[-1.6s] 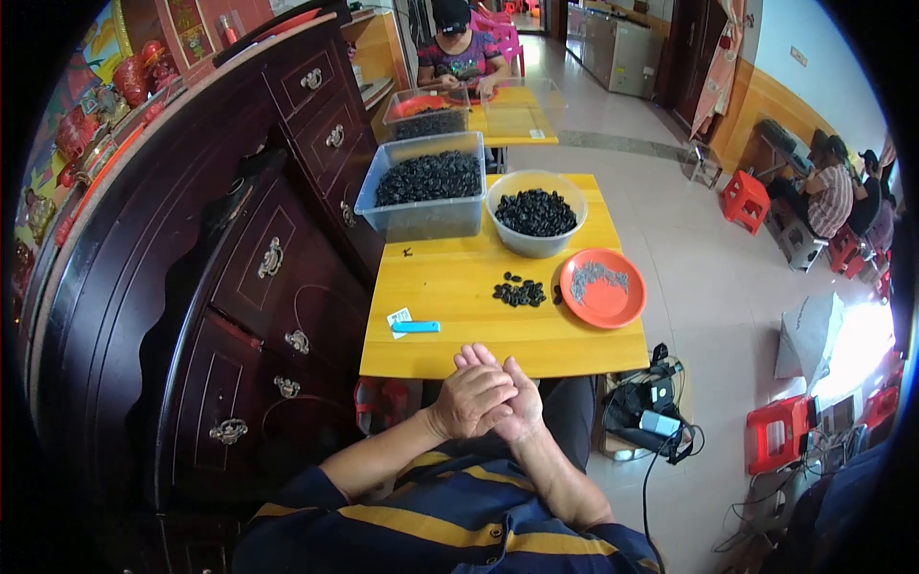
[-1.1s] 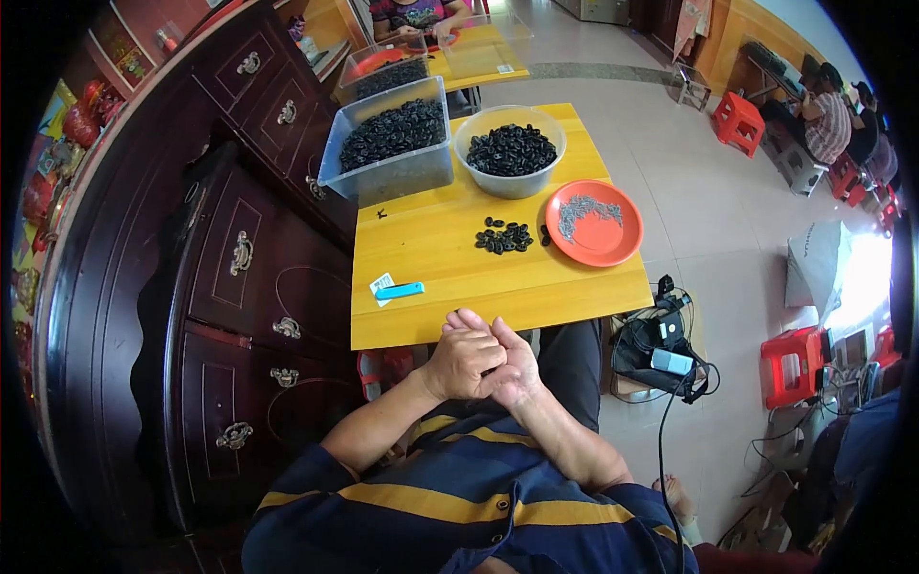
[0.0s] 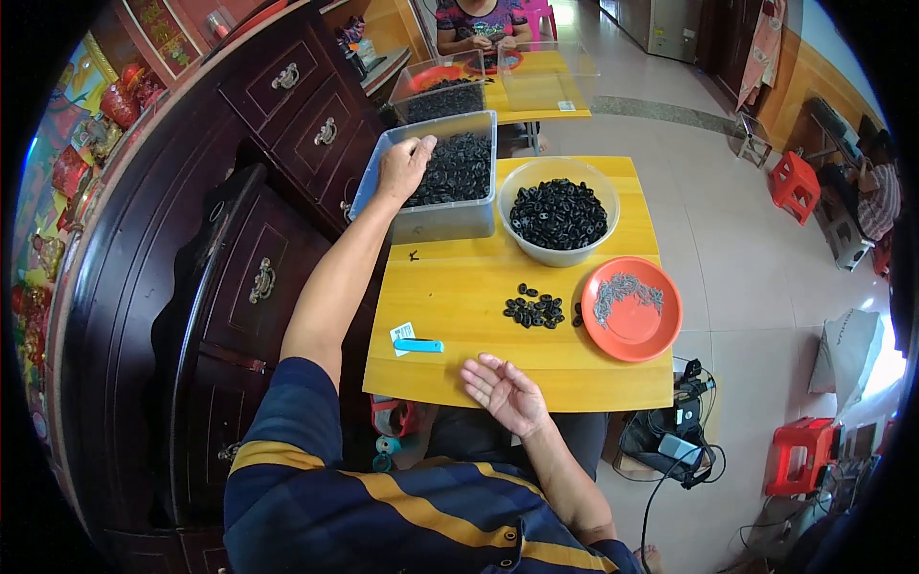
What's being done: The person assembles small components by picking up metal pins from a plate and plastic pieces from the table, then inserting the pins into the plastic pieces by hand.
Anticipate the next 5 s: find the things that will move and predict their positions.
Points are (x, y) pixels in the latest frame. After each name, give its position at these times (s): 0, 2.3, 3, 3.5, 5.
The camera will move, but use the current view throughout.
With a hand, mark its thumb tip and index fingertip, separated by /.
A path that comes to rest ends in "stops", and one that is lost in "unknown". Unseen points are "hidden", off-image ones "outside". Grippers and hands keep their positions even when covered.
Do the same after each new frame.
black oval plastic piece: hidden (476, 381) (476, 381) (480, 377) (497, 384)
right hand: (512, 363)/(484, 357) (549, 364)/(525, 353) (578, 348)/(555, 336) (577, 351)/(555, 338) (513, 373)/(505, 380)

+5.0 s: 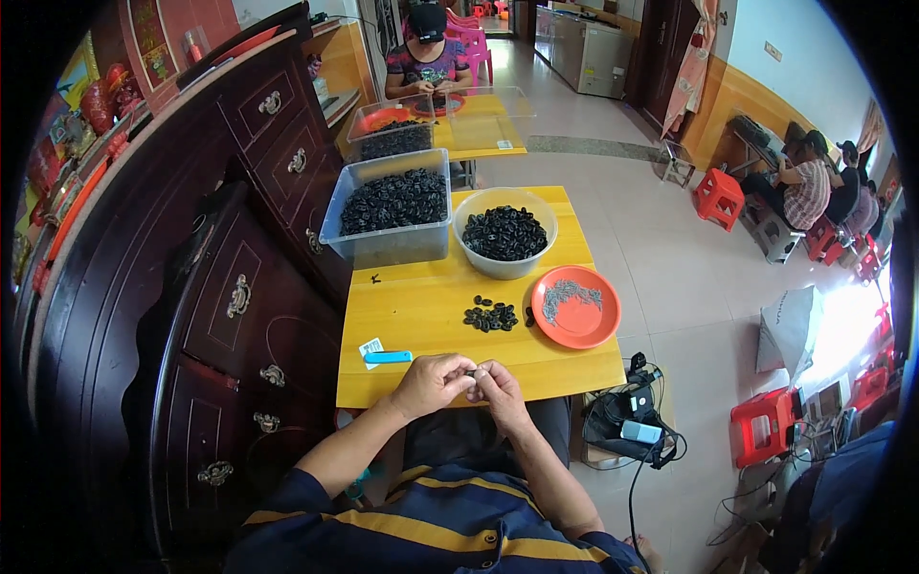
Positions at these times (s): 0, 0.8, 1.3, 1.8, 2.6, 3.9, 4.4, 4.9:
left hand: (470, 378)/(471, 369) (455, 301)/(458, 286) (475, 320)/(478, 310) (490, 322)/(489, 317) (514, 349)/(515, 346) (567, 303)/(568, 300) (566, 304)/(568, 302) (559, 317)/(565, 314)
right hand: (480, 370)/(474, 378) (499, 359)/(498, 361) (497, 364)/(497, 364) (498, 363)/(497, 364) (526, 346)/(521, 349) (495, 361)/(502, 356) (496, 363)/(501, 358) (538, 349)/(533, 346)

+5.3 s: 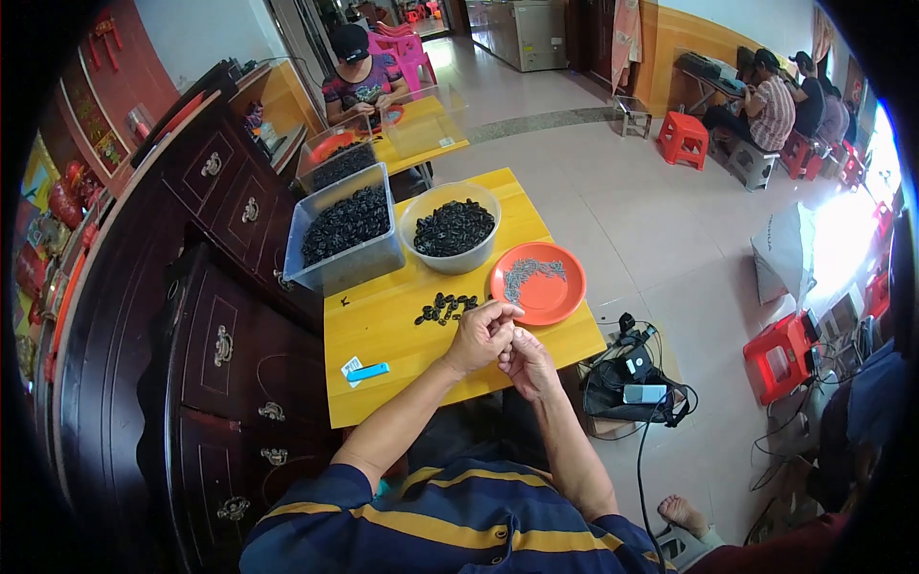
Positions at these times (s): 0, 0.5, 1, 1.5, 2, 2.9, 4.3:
small metal pin: (514, 319) (502, 338) hidden hidden hidden (467, 361) (469, 357)
left hand: (508, 323)/(517, 318) (497, 337)/(503, 332) (488, 321)/(490, 327) (482, 349)/(481, 352) (470, 357)/(472, 363) (464, 360)/(464, 363) (461, 356)/(463, 360)
right hand: (517, 330)/(509, 336) (507, 335)/(503, 344) (498, 321)/(500, 330) (491, 347)/(495, 354) (516, 324)/(519, 329) (486, 343)/(487, 346) (478, 350)/(476, 349)

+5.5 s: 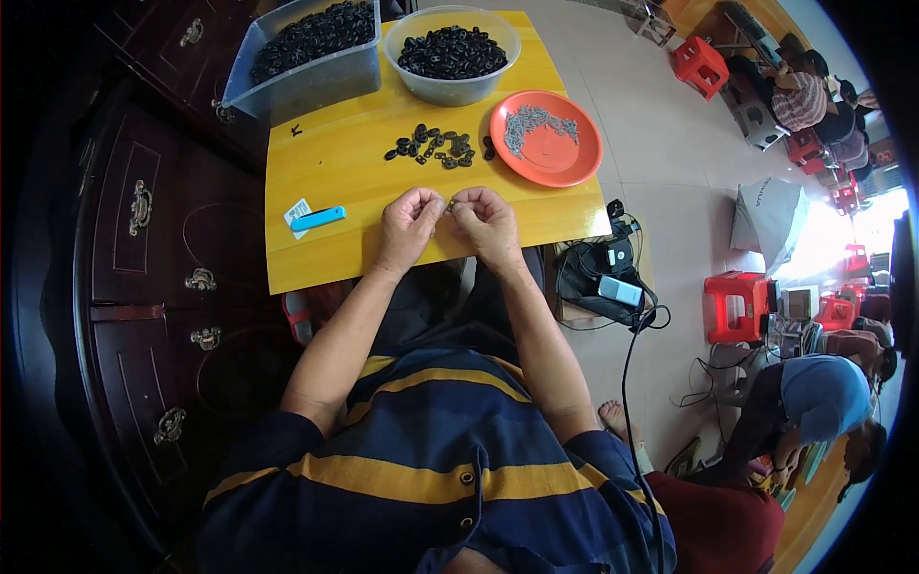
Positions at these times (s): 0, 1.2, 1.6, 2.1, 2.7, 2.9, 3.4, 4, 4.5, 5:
black oval plastic piece: (451, 207) (462, 200) (464, 198) (463, 197) (459, 200) (458, 200) (458, 202) (467, 196) (478, 190) (478, 190)
black oval plastic piece: hidden hidden (447, 167) (439, 191) (444, 195) (444, 195) (445, 196) (440, 196) hidden hidden
left hand: (442, 200)/(443, 205) (449, 178)/(452, 161) (448, 174)/(449, 167) (437, 191)/(442, 180) (444, 204)/(446, 185) (444, 204)/(446, 186) (443, 206)/(448, 186) (443, 201)/(439, 190) (463, 209)/(455, 206) (468, 232)/(472, 221)
right hand: (457, 207)/(456, 202) (470, 201)/(469, 195) (471, 198)/(471, 192) (470, 198)/(469, 193) (466, 198)/(464, 194) (465, 199)/(462, 197) (464, 201)/(461, 197) (474, 195)/(474, 190) (483, 190)/(483, 184) (485, 189)/(486, 185)

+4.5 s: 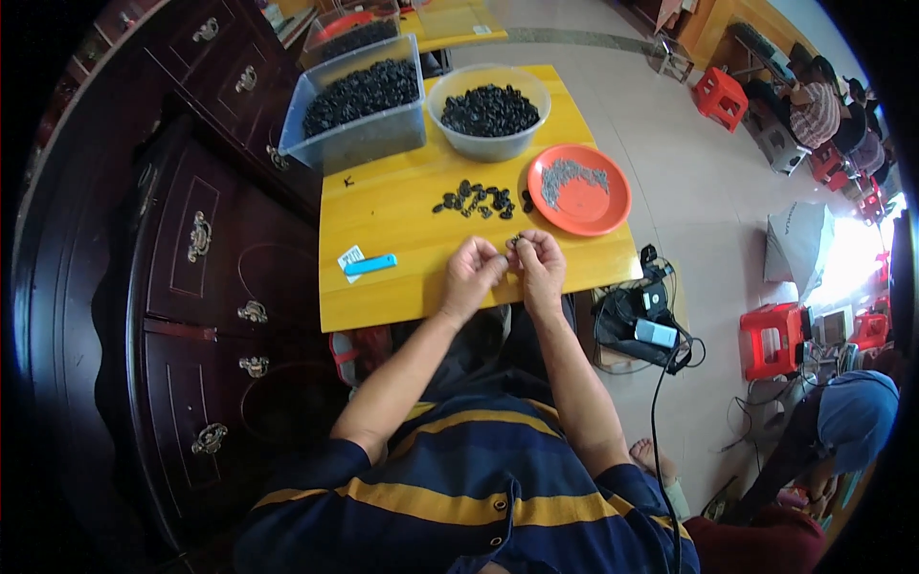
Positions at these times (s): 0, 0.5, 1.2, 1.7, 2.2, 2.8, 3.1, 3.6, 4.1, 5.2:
black oval plastic piece: (515, 241) (516, 241) (506, 248) (496, 254) (493, 255) (489, 257) (487, 256) (488, 259) (491, 261) (494, 252)
left hand: (502, 260)/(495, 257) (508, 281)/(511, 270) (477, 260)/(476, 244) (479, 263)/(479, 244) (480, 264)/(482, 245) (482, 266)/(484, 247) (483, 265)/(487, 246) (493, 271)/(491, 238) (494, 268)/(492, 247) (493, 258)/(494, 238)
right hand: (520, 241)/(520, 236) (522, 240)/(523, 237) (510, 247)/(507, 245) (501, 253)/(498, 250) (499, 253)/(497, 251) (496, 256)/(494, 253) (492, 255)/(490, 253) (496, 253)/(491, 257) (502, 251)/(492, 258) (502, 248)/(496, 253)

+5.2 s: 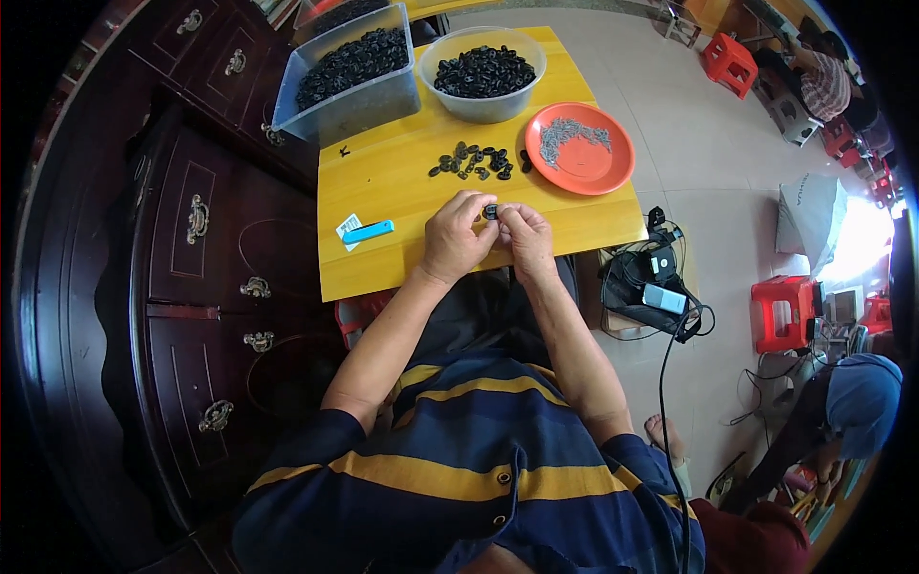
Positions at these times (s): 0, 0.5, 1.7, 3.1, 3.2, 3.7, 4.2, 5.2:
black oval plastic piece: (492, 212) (498, 205) (497, 205) (397, 172) (414, 152) stops
black oval plastic piece: (490, 211) (495, 204) (496, 203) (397, 172) (414, 152) stops
left hand: (492, 218)/(492, 198) (495, 220)/(491, 186) (493, 223)/(488, 187) (404, 186)/(400, 169) (403, 179)/(399, 158) (483, 187)/(483, 178) (477, 188)/(471, 184) (503, 199)/(497, 199)
right hand: (501, 208)/(495, 214) (505, 204)/(499, 207) (504, 202)/(498, 208) (506, 208)/(501, 205) (507, 209)/(501, 206) (503, 213)/(496, 212) (501, 207)/(493, 207) (516, 202)/(513, 197)

